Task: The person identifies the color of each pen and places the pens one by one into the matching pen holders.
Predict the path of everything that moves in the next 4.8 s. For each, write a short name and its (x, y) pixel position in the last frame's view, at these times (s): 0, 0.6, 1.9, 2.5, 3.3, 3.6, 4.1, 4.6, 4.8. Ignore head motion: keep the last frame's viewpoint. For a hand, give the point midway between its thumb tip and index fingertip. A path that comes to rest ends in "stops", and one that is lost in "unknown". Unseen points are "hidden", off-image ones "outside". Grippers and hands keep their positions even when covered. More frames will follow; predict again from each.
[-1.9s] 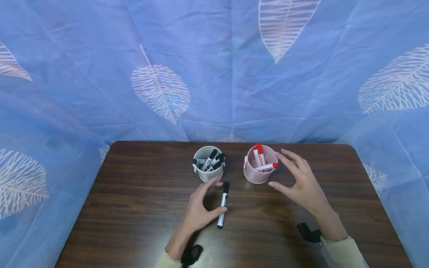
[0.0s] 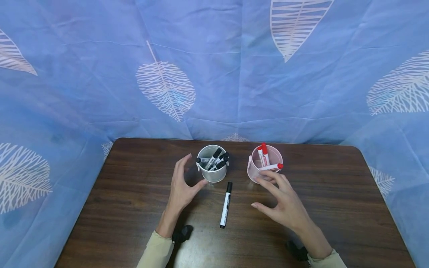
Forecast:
left hand: (204, 167) (205, 168) (206, 164) (209, 162) stops
right hand: (258, 192) (251, 197) (242, 200) (237, 201) (232, 203) stops

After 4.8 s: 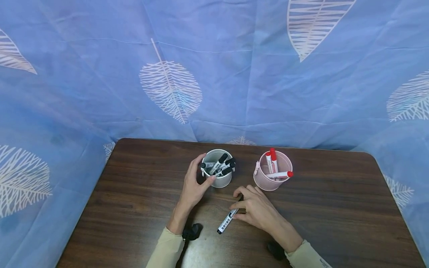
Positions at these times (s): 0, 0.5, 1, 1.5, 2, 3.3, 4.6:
black-capped white marker: (231, 214) (233, 208) (237, 203) (235, 186) (232, 177) (202, 152) (199, 152)
right hand: (236, 214) (241, 207) (244, 204) (243, 188) (240, 177) (210, 153) (205, 151)

